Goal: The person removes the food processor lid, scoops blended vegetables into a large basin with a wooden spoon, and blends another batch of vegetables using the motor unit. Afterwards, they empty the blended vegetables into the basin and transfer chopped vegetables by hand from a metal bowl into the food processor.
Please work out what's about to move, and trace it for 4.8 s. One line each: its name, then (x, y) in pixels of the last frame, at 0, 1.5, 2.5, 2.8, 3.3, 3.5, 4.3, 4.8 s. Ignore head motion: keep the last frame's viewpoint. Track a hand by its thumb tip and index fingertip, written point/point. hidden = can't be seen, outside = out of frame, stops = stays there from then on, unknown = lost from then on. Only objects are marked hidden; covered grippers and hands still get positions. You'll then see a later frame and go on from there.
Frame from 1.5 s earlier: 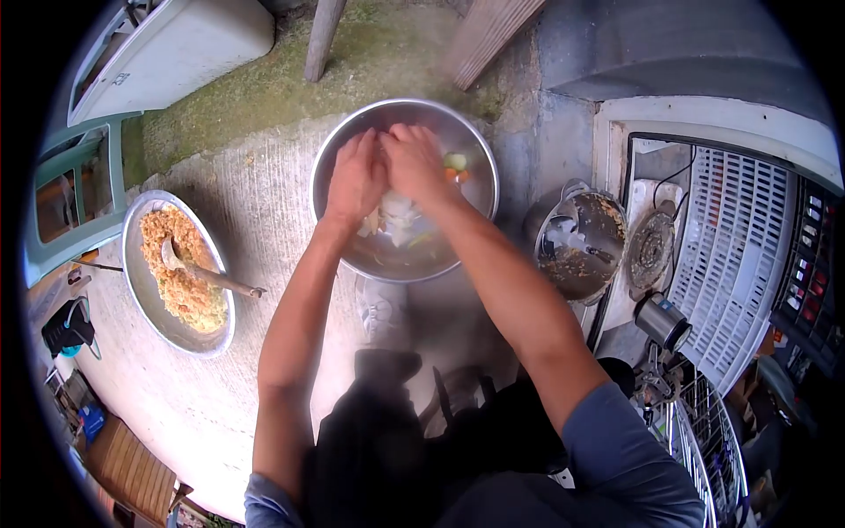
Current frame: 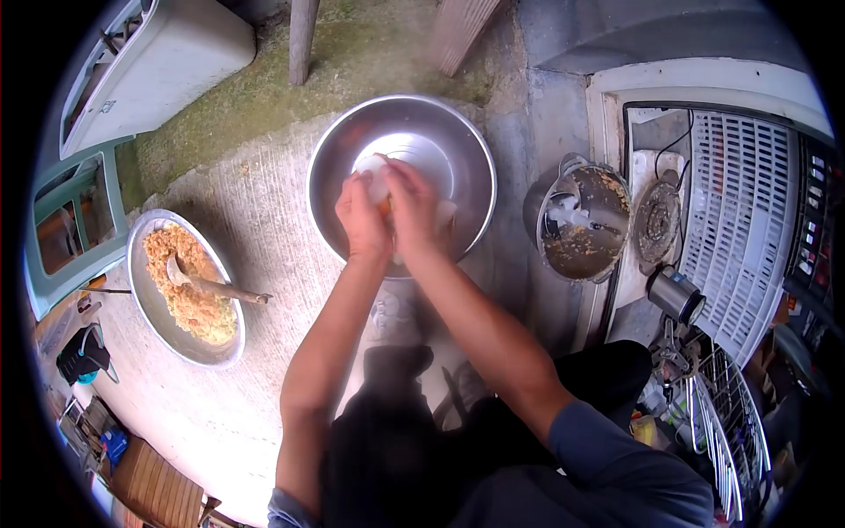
handful of chopped vegetables: (382, 189) (569, 217) (569, 217) (569, 217) (569, 217) (569, 217) hidden hidden
handful of chopped vegetables: hidden (417, 232) (386, 224) (383, 224) (404, 207) (546, 251) (579, 217) (579, 217)
left hand: (360, 175)/(370, 168) (399, 158)/(406, 142) (390, 248)/(395, 199) (386, 243)/(386, 185) (403, 241)/(422, 163) (524, 273)/(586, 202) (543, 249)/(592, 220) (349, 235)/(353, 243)
right hand: (383, 170)/(382, 161) (447, 220)/(448, 193) (386, 241)/(391, 194) (381, 232)/(378, 198) (422, 220)/(422, 167) (552, 265)/(570, 202) (623, 244)/(631, 215) (398, 220)/(389, 191)

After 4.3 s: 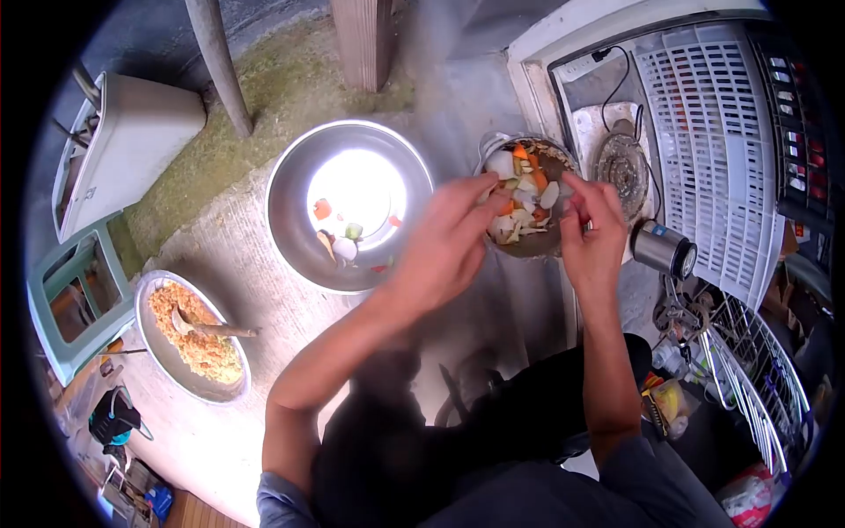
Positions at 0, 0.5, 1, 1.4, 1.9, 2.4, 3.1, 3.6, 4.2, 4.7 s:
large stainless steel bowl: (350, 207) (351, 205) (325, 142) (490, 79) (601, 110) (591, 99) (557, 95) (274, 205) (286, 205) (286, 205)
few carrot and onion pieces: (339, 235) (339, 235) (320, 196) (436, 189) (535, 193) (523, 218) hidden hidden hidden hidden
left hand: (469, 233)/(504, 192) (315, 260)/(324, 267) (304, 269)/(296, 244) (374, 216)/(383, 203) (466, 190)/(466, 156) (468, 179)/(456, 144) (444, 197)/(438, 168) (296, 287)/(299, 275) (265, 279)/(261, 280) (190, 246)/(187, 240)
right hand: (563, 208)/(561, 175) (350, 237)/(338, 213) (277, 237)/(274, 228) (440, 184)/(427, 158) (507, 161)/(512, 146) (550, 207)/(555, 196) (540, 207)/(544, 202) (549, 225)/(538, 197) (499, 228)/(488, 212) (460, 251)/(449, 240)

